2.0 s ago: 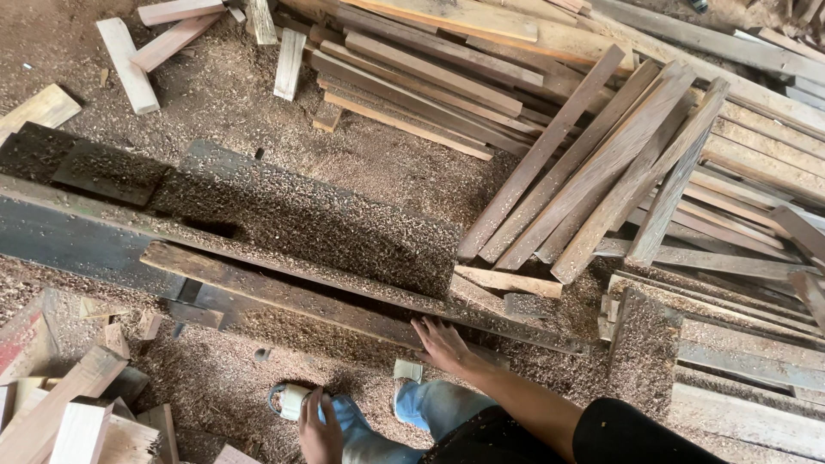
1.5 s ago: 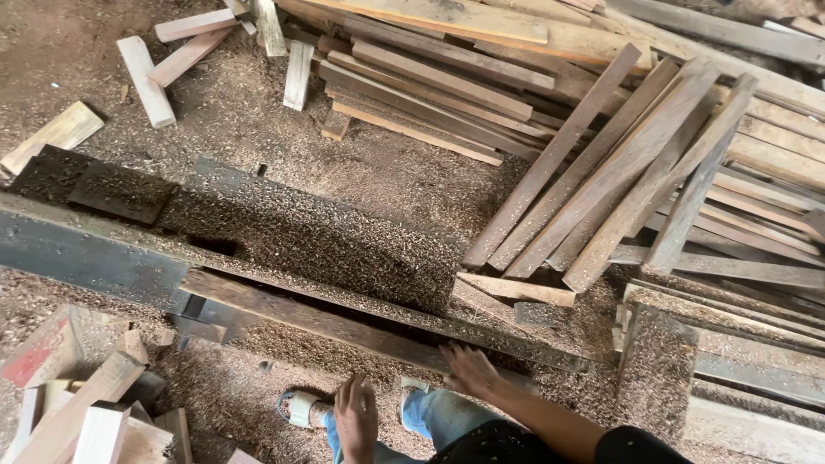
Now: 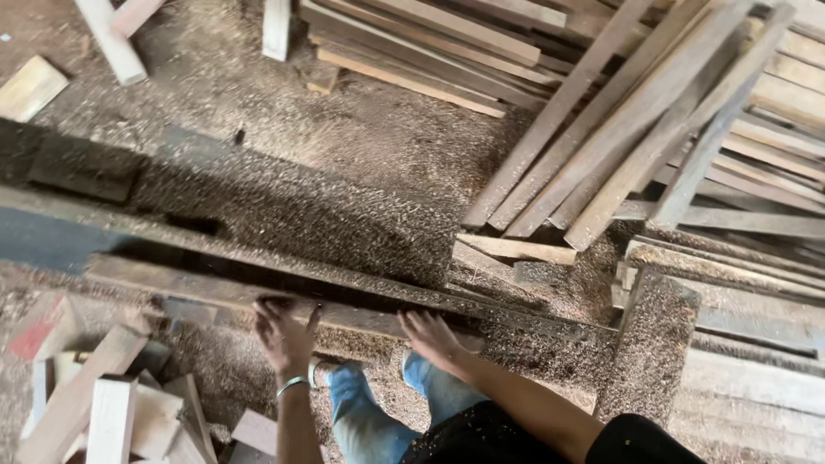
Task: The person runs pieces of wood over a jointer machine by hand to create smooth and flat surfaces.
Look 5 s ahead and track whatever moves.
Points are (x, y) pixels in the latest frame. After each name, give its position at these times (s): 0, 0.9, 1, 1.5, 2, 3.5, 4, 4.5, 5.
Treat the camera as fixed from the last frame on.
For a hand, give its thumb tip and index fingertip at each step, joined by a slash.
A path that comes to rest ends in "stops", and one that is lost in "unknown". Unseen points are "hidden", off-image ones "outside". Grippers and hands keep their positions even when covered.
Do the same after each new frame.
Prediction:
long wooden board: (284, 304) (204, 309) (189, 307) (151, 307) (156, 302) (102, 291) (12, 342) outside (191, 394)
left hand: (321, 310)/(261, 300) (237, 310)/(175, 300) (226, 308)/(164, 298) (188, 308)/(131, 305) (170, 294)/(114, 293) (21, 359)/outside outside outside/(37, 380) (183, 385)/(150, 396)
right hand: (412, 343)/(400, 312) (346, 344)/(333, 310) (337, 344)/(324, 308) (315, 341)/(303, 307) (286, 312)/(282, 288) (121, 303)/(97, 272) (16, 338)/(67, 318) outside (323, 411)/(331, 350)

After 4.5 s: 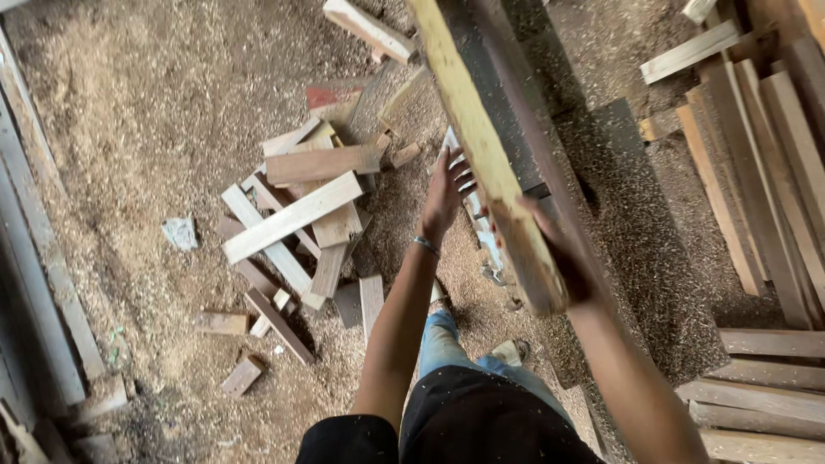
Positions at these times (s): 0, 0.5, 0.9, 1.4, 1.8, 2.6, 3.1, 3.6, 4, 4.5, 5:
long wooden board: (483, 142) (521, 251) (630, 345) (669, 407) (639, 408) (597, 421) (591, 392) (589, 381) (557, 338) (556, 319) (545, 305)
left hand: (443, 150)/(465, 148) (539, 246)/(504, 225) (650, 359)/(605, 312) (627, 409)/(628, 399) (525, 375)/(519, 378) (419, 394)/(411, 387) (540, 421)/(534, 403) (588, 400)/(580, 374) (557, 323)/(534, 282) (560, 310)/(537, 265) (555, 285)/(531, 246)
right hand: (519, 199)/(487, 203) (573, 351)/(585, 323) (653, 421)/(618, 406) outside outside outside outside outside (593, 453)/(621, 441) (582, 428)/(609, 424) (570, 418)/(597, 411)

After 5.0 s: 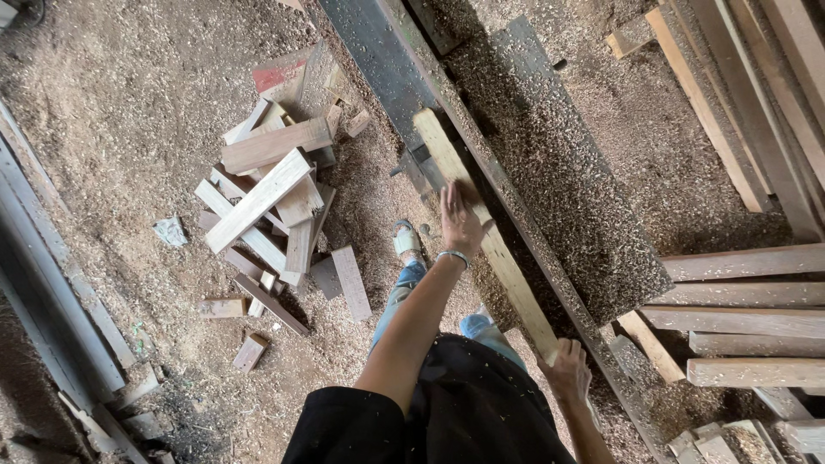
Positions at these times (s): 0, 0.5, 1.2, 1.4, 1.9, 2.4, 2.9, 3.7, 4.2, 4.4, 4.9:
long wooden board: (492, 245) (465, 211) (435, 135) (424, 110) (417, 65) (497, 212) (452, 114) (518, 235) (465, 130) (454, 104) (445, 97)
left hand: (496, 222)/(465, 186) (465, 200)/(434, 157) (443, 148)/(404, 80) (434, 118)/(395, 56) (424, 60)/(386, 3) (490, 207)/(470, 147) (447, 118)/(425, 59) (509, 215)/(492, 169) (456, 126)/(441, 68) (444, 99)/(425, 39) (369, 132)/(352, 118)
right hand: (532, 352)/(560, 342) (517, 323)/(543, 302) (490, 267)/(522, 243) (481, 241)/(513, 216) (475, 193)/(502, 171) (544, 321)/(572, 305) (509, 246)/(536, 225) (570, 341)/(593, 322) (522, 263)/(547, 244) (509, 237)/(533, 217) (488, 188)/(508, 170)

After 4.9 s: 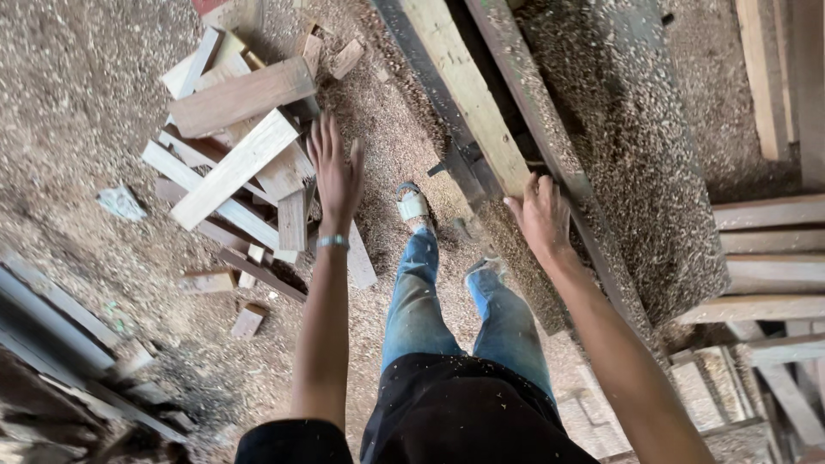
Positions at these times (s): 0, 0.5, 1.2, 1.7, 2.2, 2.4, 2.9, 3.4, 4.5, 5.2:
long wooden board: (454, 71) (472, 67) (483, 42) (462, 7) (452, 105) (503, 180) (590, 246) (640, 293) (447, 45) outside
left hand: (358, 143)/(329, 117) (371, 286)/(362, 284) (374, 285)/(376, 280) (382, 292)/(386, 293) (391, 157)/(424, 136) (457, 128)/(483, 109) (540, 245)/(537, 221) (375, 384)/(369, 378) (326, 268)/(331, 270) (344, 339)/(358, 338)
right hand: (510, 200)/(536, 175) (501, 159)/(524, 129) (491, 84)/(512, 59) outside (497, 149)/(472, 159) (561, 250)/(506, 244) (628, 333)/(627, 312) (661, 375)/(696, 359) (514, 184)/(546, 158) (424, 29)/outside

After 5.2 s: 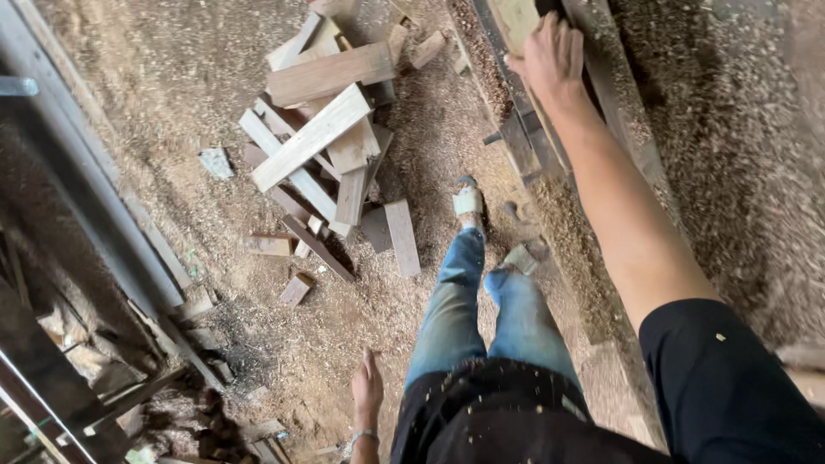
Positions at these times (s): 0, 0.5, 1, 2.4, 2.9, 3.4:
long wooden board: (516, 19) (519, 79) (587, 253) (510, 42) outside outside
left hand: (366, 348)/(379, 350) (398, 380)/(400, 373) (567, 241)/(560, 198) (521, 20)/outside unknown
right hand: (512, 65)/(552, 23) (520, 134)/(560, 93) (625, 398)/(660, 386) (566, 238)/(601, 215) (533, 126)/(578, 98) (525, 34)/(548, 14)

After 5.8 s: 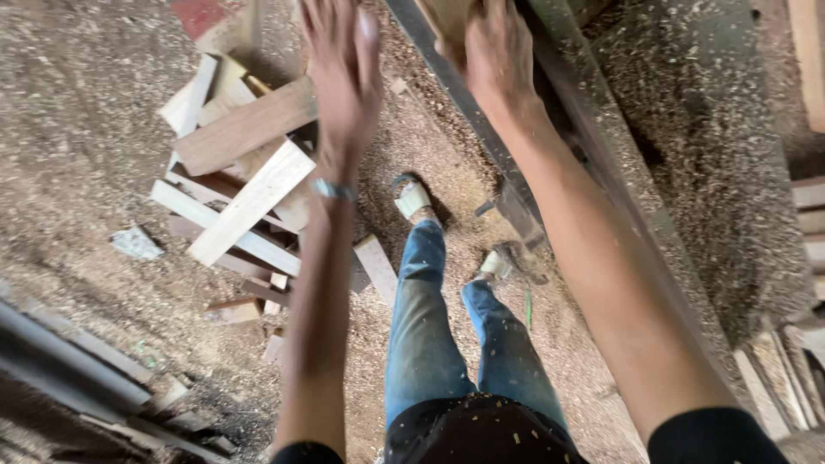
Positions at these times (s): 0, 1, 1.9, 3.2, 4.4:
long wooden board: (449, 19) (586, 380) (716, 406) (571, 257) outside
right hand: (447, 43)/(476, 12) (655, 437)/(584, 400) (719, 461)/(750, 452) (600, 333)/(624, 312) (463, 87)/(490, 52)

